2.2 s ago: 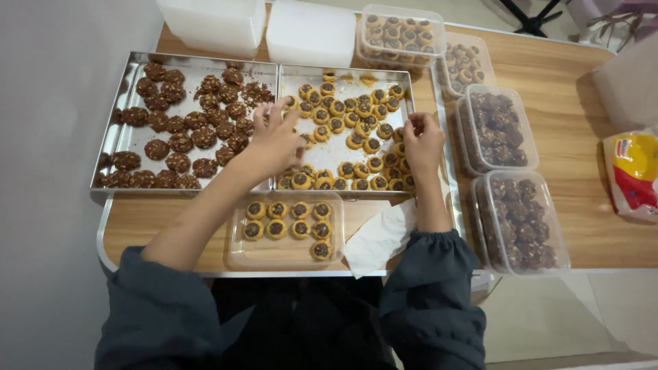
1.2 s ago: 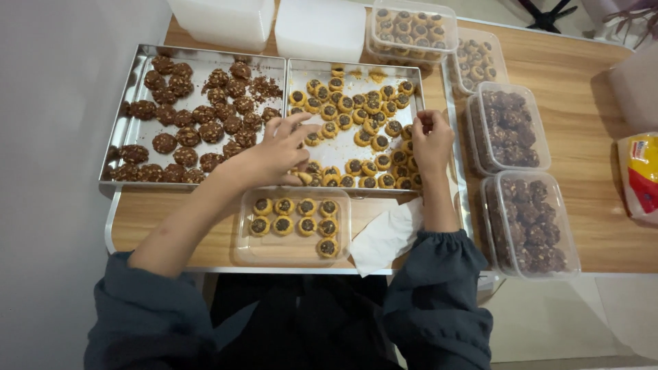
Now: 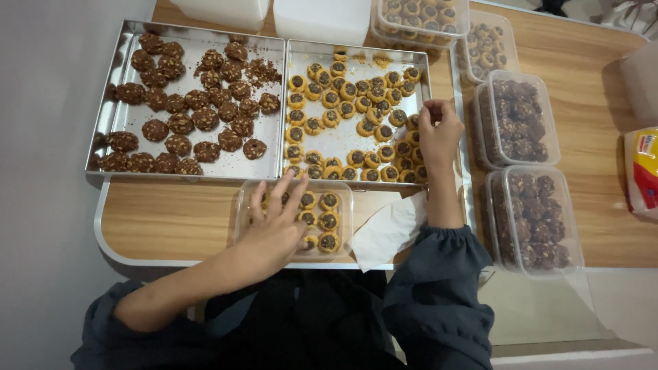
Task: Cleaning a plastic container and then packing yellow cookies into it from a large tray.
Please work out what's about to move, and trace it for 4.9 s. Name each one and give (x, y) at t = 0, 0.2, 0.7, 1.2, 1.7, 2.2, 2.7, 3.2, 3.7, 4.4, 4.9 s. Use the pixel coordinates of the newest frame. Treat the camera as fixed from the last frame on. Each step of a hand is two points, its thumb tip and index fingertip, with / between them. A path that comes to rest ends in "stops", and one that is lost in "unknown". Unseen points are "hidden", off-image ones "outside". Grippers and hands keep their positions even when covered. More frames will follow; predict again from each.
yellow cookie with chocolate center: (398, 118) (398, 118) (398, 118) (398, 118) (398, 118) (398, 118) (398, 118) (398, 118) (398, 118) (397, 108) (334, 172)
left hand: (300, 248)/(295, 238) (297, 245)/(292, 230) (287, 236)/(293, 232) (302, 242)/(303, 246) (301, 244)/(300, 249) (298, 246)/(298, 249) (288, 236)/(302, 235) (243, 216)/(294, 198) (206, 203)/(217, 187) (210, 205)/(226, 188) (212, 203)/(228, 188)
right hand: (426, 109)/(425, 105) (426, 110)/(425, 106) (427, 109)/(425, 106) (427, 109)/(426, 106) (427, 109)/(426, 106) (428, 109)/(426, 105) (428, 110)/(427, 106) (431, 108)/(430, 104) (409, 118)/(415, 100) (388, 116)/(404, 90) (286, 244)/(265, 216)

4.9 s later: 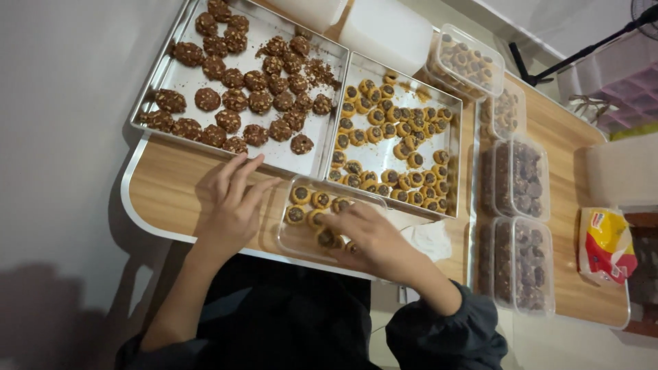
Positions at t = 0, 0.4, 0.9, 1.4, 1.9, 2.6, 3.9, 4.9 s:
yellow cookie with chocolate center: (377, 189) (314, 240) stops
left hand: (261, 193)/(280, 182) (260, 194)/(279, 182) (262, 195)/(280, 183) (260, 194)/(280, 183) (285, 247)/(305, 225) (292, 292)/(303, 247) (296, 271)/(297, 226) (302, 260)/(294, 205)
right hand: (330, 250)/(321, 219) (316, 249)/(303, 222) (313, 246)/(299, 228) (344, 241)/(326, 223) (378, 257)/(347, 236) (365, 254)/(336, 234) (441, 223)/(431, 202) (430, 172)/(444, 167)

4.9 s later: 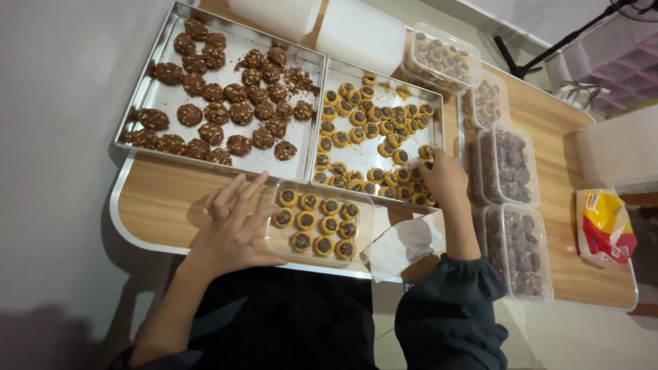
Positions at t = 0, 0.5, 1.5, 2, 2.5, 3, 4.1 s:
yellow cookie with chocolate center: (427, 165) (422, 165) (313, 206) (282, 237) stops
left hand: (291, 262)/(279, 209) (291, 260)/(276, 209) (289, 254)/(276, 204) (287, 254)/(272, 186) (287, 256)/(274, 186) (287, 255)/(276, 189) (290, 255)/(284, 215)
right hand: (416, 167)/(430, 162) (415, 164)/(432, 158) (307, 226)/(306, 188) (282, 257)/(266, 200) (285, 249)/(263, 220) (307, 238)/(279, 215) (336, 234)/(312, 211)

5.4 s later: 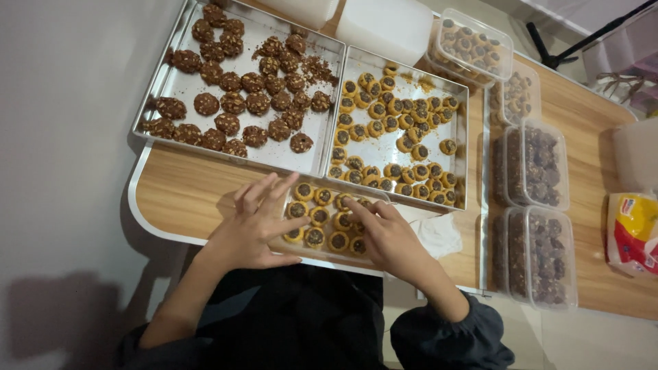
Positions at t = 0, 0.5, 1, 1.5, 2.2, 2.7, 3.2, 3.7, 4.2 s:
left hand: (304, 260)/(309, 222) (305, 262)/(308, 224) (303, 266)/(308, 226) (305, 270)/(308, 231) (304, 270)/(309, 230) (305, 268)/(310, 220) (341, 285)/(326, 233) (310, 246)/(304, 213) (262, 202)/(257, 202)
right hand: (371, 230)/(349, 202) (354, 217)/(331, 186) (371, 218)/(347, 184) (377, 238)/(354, 203) (373, 237)/(348, 206) (381, 240)/(357, 208) (377, 247)/(355, 220) (405, 244)/(396, 214) (418, 231)/(417, 211)

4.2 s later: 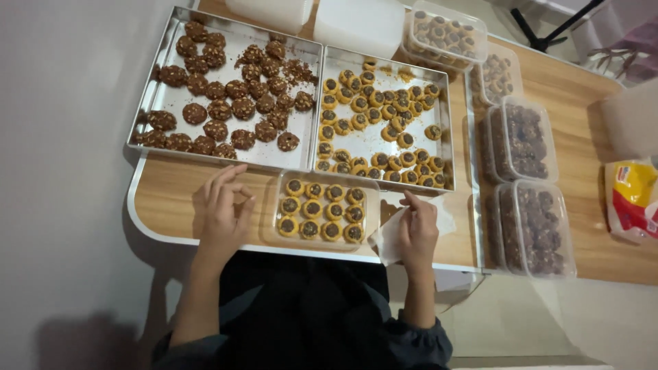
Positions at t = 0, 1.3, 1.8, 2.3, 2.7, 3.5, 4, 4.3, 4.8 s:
yellow cookie with chocolate center: hidden hidden hidden (414, 101) (421, 95) (360, 195) stops
left hand: (253, 195)/(249, 196) (265, 203)/(260, 200) stops
right hand: (409, 213)/(405, 193) (417, 181)/(419, 170) (395, 108)/(410, 92) (395, 109)/(412, 92) (403, 99)/(420, 82) (358, 205)/(378, 177) (356, 202)/(372, 175) stops

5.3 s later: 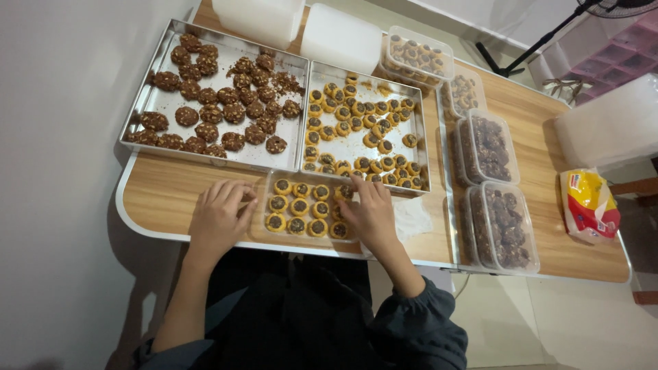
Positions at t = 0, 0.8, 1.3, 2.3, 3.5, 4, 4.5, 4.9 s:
right hand: (340, 201)/(351, 177) (340, 202)/(351, 178) (339, 202)/(351, 178) (338, 201)/(350, 177) (412, 157)/(424, 138) (399, 164)/(412, 137) (394, 165)/(406, 139) (394, 166)/(406, 140)

